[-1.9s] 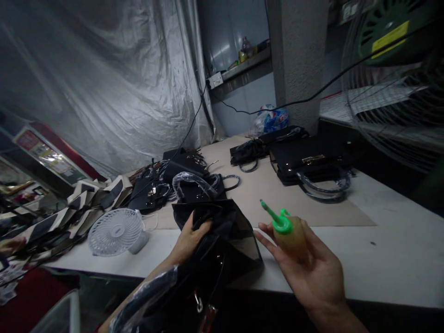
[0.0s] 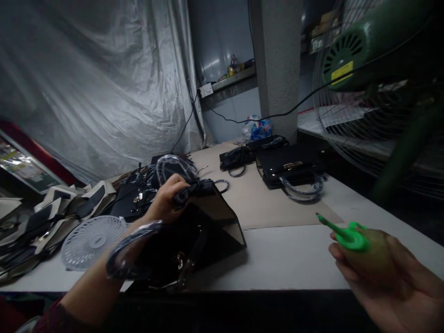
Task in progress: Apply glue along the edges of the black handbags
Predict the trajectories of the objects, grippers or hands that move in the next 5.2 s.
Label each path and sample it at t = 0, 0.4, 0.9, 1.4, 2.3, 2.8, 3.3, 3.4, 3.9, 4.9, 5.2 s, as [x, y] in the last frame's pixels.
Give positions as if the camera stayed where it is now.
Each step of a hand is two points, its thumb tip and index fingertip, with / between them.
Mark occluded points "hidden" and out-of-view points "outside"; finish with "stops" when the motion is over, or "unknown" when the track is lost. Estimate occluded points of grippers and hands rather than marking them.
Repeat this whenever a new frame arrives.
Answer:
black handbag: [186, 239] [179, 242] [221, 250] [251, 255] [249, 282] [251, 283] [252, 284] [252, 284] [253, 285] [247, 283] [248, 284]
glue bottle with green nozzle: [368, 253] [393, 264] [431, 280] outside [342, 226] [333, 222] [333, 228] [333, 228] [338, 227] [340, 230] [342, 226]
left hand: [190, 201]/[191, 198] [184, 188]/[187, 189] unknown

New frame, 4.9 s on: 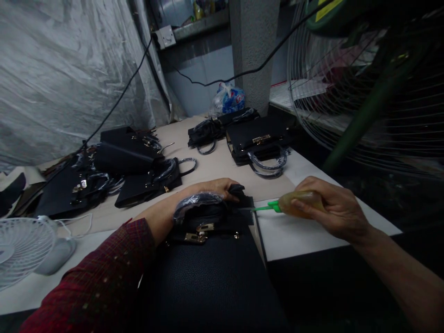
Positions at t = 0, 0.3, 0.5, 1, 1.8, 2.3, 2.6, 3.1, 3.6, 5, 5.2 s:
black handbag: [208, 266] [209, 266] [209, 266] [208, 267] [207, 268] [207, 267] [206, 267] [204, 267] [206, 253] [205, 244] [205, 244]
glue bottle with green nozzle: [297, 203] [298, 199] [291, 198] [297, 199] [306, 224] [313, 237] [316, 243] [320, 253] [322, 242] [317, 225] [306, 218]
left hand: [240, 206]/[239, 202] [240, 206]/[239, 203] [239, 206]/[239, 202] [239, 205]/[240, 203] [239, 205]/[239, 202] [239, 205]/[237, 202] [238, 205]/[237, 201] [237, 203]/[233, 200] [234, 186]/[231, 183] [211, 176]/[217, 175] [212, 175]/[219, 174]
right hand: [291, 201]/[296, 201] [289, 196]/[294, 195] [286, 194]/[293, 194] [291, 195]/[296, 196] [299, 220]/[301, 222] [303, 230]/[304, 231] [311, 243]/[309, 242] [316, 252]/[321, 257] [316, 242]/[322, 249] [308, 223]/[307, 221] [306, 222]/[306, 222]

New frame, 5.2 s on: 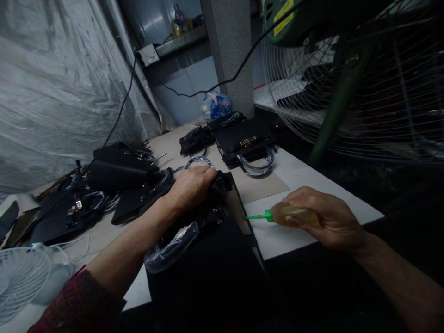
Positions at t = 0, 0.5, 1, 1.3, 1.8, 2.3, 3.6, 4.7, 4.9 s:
black handbag: [203, 252] [204, 252] [203, 253] [204, 253] [204, 253] [205, 253] [194, 215] stops
glue bottle with green nozzle: [291, 215] [293, 221] [292, 228] [293, 228] [293, 227] [294, 224] [266, 182] stops
right hand: [292, 218]/[292, 218] [287, 223]/[291, 226] [285, 230]/[292, 233] [286, 229]/[294, 235] [289, 226]/[293, 229] [286, 216]/[298, 222] [260, 177]/[271, 180] [263, 186]/[270, 187] [263, 184]/[269, 184]

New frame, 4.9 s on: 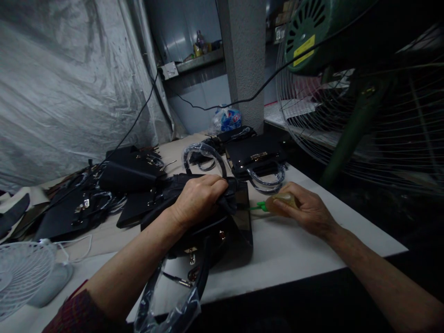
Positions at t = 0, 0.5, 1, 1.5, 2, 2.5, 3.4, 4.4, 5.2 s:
black handbag: [203, 226] [203, 227] [204, 228] [202, 228] [202, 232] [203, 236] [202, 243] [204, 251] [204, 254]
glue bottle with green nozzle: [280, 203] [279, 210] [283, 217] [279, 207] [288, 219] [287, 225] [289, 230] [299, 230] [289, 237]
left hand: [217, 193]/[224, 192] [217, 193]/[224, 192] [217, 195]/[224, 194] [218, 196]/[225, 195] [217, 200]/[225, 198] [219, 204]/[227, 201] [222, 214]/[228, 211] [224, 229]/[230, 228] [228, 236]/[229, 238]
right hand: [275, 201]/[281, 202] [274, 204]/[281, 206] [276, 211]/[284, 215] [276, 206]/[283, 206] [283, 214]/[290, 217] [280, 220]/[286, 224] [282, 226]/[287, 227] [288, 222]/[297, 226] [281, 229]/[289, 232]

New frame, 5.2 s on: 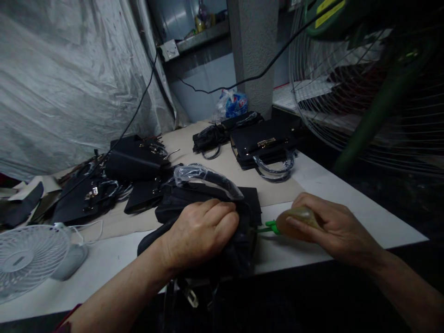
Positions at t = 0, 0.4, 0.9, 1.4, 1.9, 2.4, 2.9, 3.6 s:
black handbag: [208, 239] [209, 239] [208, 238] [209, 242] [209, 246] [208, 252] [210, 254] [213, 255]
glue bottle with green nozzle: [296, 223] [293, 218] [294, 212] [306, 234] [301, 239] [305, 248] [314, 267] [316, 278]
left hand: [233, 222]/[233, 223] [234, 222]/[233, 224] [232, 222]/[233, 223] [231, 228]/[233, 229] [217, 247]/[227, 241] [217, 256]/[224, 248] [218, 259]/[225, 252] [220, 265]/[228, 255]
right hand: [288, 215]/[296, 219] [289, 213]/[297, 215] [289, 210]/[296, 210] [293, 223]/[299, 229] [296, 234]/[304, 240] [301, 246]/[306, 250] [300, 260]/[304, 261] [297, 258]/[303, 261]

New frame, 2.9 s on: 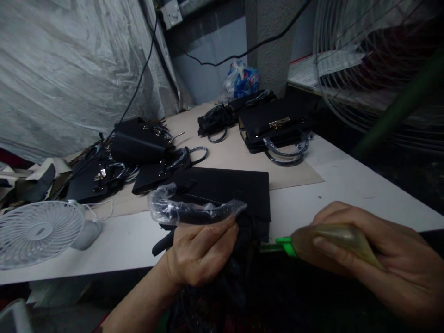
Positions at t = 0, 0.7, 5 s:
glue bottle with green nozzle: [327, 247] [328, 257] hidden
left hand: [226, 235]/[233, 230] [228, 241]/[236, 233] [229, 256]/[238, 244]

